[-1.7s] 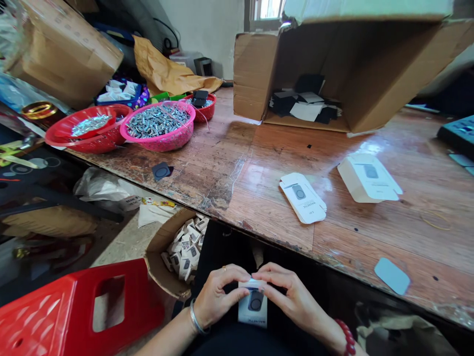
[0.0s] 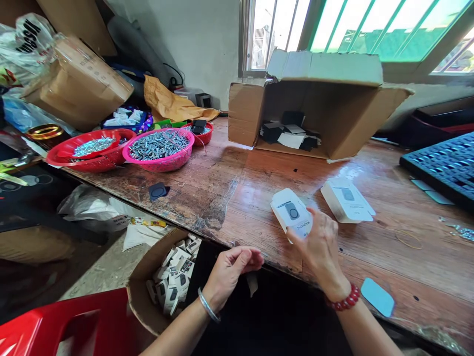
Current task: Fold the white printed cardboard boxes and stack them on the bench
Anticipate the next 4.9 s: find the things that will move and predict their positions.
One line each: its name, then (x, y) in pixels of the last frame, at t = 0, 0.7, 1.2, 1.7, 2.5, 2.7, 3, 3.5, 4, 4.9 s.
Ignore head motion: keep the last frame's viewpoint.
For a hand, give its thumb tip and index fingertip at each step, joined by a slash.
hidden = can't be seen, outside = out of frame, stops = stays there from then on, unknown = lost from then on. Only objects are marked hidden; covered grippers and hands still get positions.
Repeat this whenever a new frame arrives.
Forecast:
white printed cardboard box: (293, 215) (244, 288) (232, 304) (241, 298) (245, 323) (245, 322) (245, 332) (244, 338) (247, 345) (242, 340)
left hand: (251, 251)/(259, 252) (234, 254)/(268, 280) (235, 271)/(240, 295) (241, 288)/(227, 274) (241, 326)/(234, 287) (239, 325)/(236, 284) (240, 335)/(240, 307) (242, 315)/(240, 294) (246, 314)/(248, 318) (243, 323)/(247, 314)
right hand: (290, 227)/(304, 210) (253, 278)/(248, 261) (249, 289)/(251, 284) (247, 293)/(247, 299) (260, 304)/(251, 297) (261, 304)/(258, 292) (257, 310)/(255, 320) (253, 311)/(250, 307) (248, 316)/(248, 320) (254, 323)/(249, 315)

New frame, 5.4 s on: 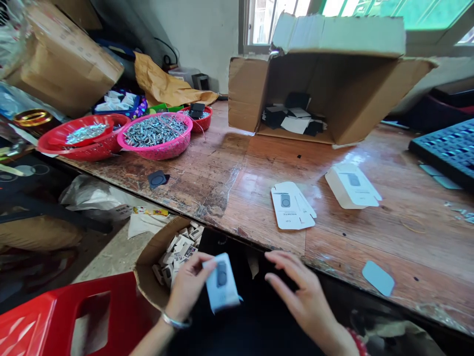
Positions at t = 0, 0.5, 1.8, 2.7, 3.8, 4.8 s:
white printed cardboard box: (287, 207) (290, 202) (256, 287) (248, 289) (249, 310) (250, 317)
left hand: (215, 264)/(212, 265) (210, 238)/(212, 248) (255, 273)/(267, 301) (248, 274)/(238, 264) (242, 293)/(242, 292) (249, 288)/(250, 290)
right hand: (271, 272)/(264, 257) (290, 227)/(282, 219) (262, 294)/(264, 293) (253, 279)/(252, 286) (258, 285)/(255, 280) (251, 287)/(249, 293)

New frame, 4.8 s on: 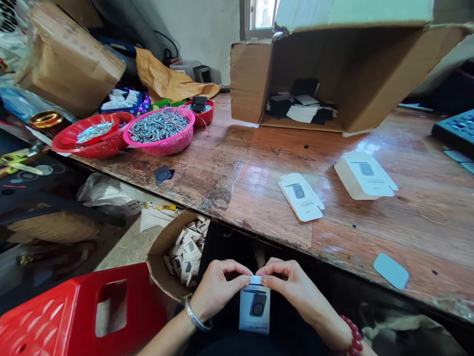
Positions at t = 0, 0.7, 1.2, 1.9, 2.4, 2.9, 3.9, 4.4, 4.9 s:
white printed cardboard box: (255, 306) (253, 310) (208, 248) hidden hidden hidden hidden hidden hidden
white printed cardboard box: (301, 197) (301, 197) (301, 197) (296, 200) (260, 270) (259, 295) (253, 286) (252, 303) (252, 308)
left hand: (254, 278)/(255, 280) (248, 297)/(252, 289) (198, 237)/(195, 237) (246, 243)/(250, 233) (262, 268)/(267, 259) (262, 321)/(278, 298) (249, 281)/(243, 254) (248, 293)/(246, 291) (249, 289)/(249, 277)
right hand: (256, 277)/(254, 282) (258, 300)/(244, 289) (284, 227)/(282, 221) (301, 206)/(307, 191) (269, 261)/(266, 253) (265, 289)/(275, 298) (264, 277)/(264, 266) (264, 285)/(265, 300) (262, 285)/(258, 288)

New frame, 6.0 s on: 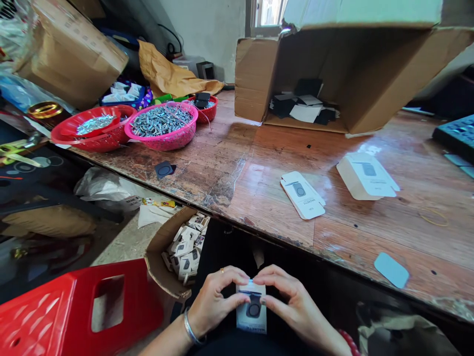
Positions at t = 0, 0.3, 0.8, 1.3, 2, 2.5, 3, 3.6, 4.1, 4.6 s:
white printed cardboard box: (302, 195) (302, 195) (302, 194) (296, 204) (256, 291) (263, 300) (249, 263) (256, 280) (257, 296) (258, 299)
left hand: (252, 300)/(250, 291) (251, 285)/(250, 290) (190, 225)/(183, 226) (256, 247)/(261, 234) (269, 278)/(277, 277) (267, 301)/(280, 306) (248, 258)/(253, 267) (254, 278)/(247, 253) (254, 281)/(250, 282) (257, 283)/(256, 277)
right hand: (258, 296)/(252, 291) (254, 289)/(247, 289) (305, 197)/(310, 190) (308, 206)/(308, 200) (271, 279)/(267, 272) (268, 287)/(276, 295) (262, 265)/(266, 249) (267, 274)/(268, 263) (267, 278)/(266, 290) (265, 282)/(259, 282)

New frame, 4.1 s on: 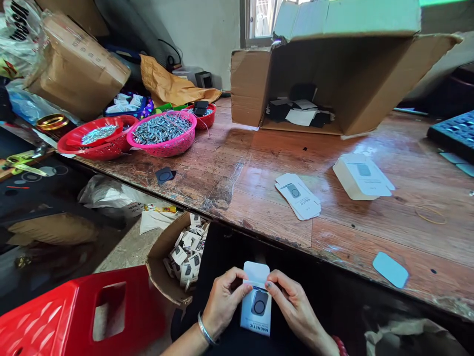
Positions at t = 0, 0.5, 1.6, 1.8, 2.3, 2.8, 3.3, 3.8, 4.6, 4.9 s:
white printed cardboard box: (256, 300) (257, 302) (255, 303) (255, 305) (253, 310) (248, 275) (187, 243) hidden hidden hidden
white printed cardboard box: (298, 196) (298, 196) (298, 196) (298, 196) (298, 196) (298, 196) (298, 196) (302, 194) (254, 294) (255, 298)
left hand: (253, 284)/(249, 286) (256, 286)/(255, 280) (252, 288)/(251, 285) (252, 288)/(252, 287) (255, 291)/(258, 293) (248, 280)/(244, 256) (192, 239)/(185, 227) (246, 250)/(249, 250) (250, 255)/(277, 278) (253, 261)/(280, 288)
right hand: (266, 281)/(266, 294) (264, 285)/(258, 285) (263, 289)/(260, 281) (263, 291)/(261, 289) (260, 296)/(261, 299) (255, 277)/(250, 262) (288, 219)/(289, 214) (304, 197)/(309, 189) (267, 281)/(259, 267) (270, 288)/(267, 285)

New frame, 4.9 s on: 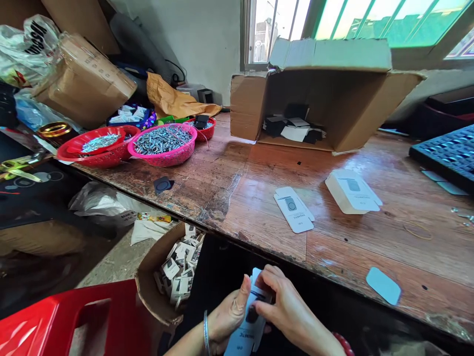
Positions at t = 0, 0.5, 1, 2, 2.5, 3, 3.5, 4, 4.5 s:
white printed cardboard box: (250, 315) (250, 305) (246, 291) (254, 323) (254, 326) (256, 328) (255, 328) (252, 327) (251, 332)
left hand: (248, 275)/(275, 304) (254, 308)/(269, 300) (243, 279)/(246, 281) (248, 302)/(244, 310) (251, 305)/(248, 303) (253, 296)/(254, 302) (252, 305)/(253, 305) (249, 304)/(247, 305) (254, 324)/(257, 310)
right hand: (265, 304)/(261, 300) (261, 296)/(273, 311) (252, 287)/(249, 293) (261, 296)/(258, 314) (261, 308)/(258, 306) (257, 300)/(256, 305) (262, 292)/(257, 304) (264, 303)/(263, 306) (259, 316)/(259, 317)

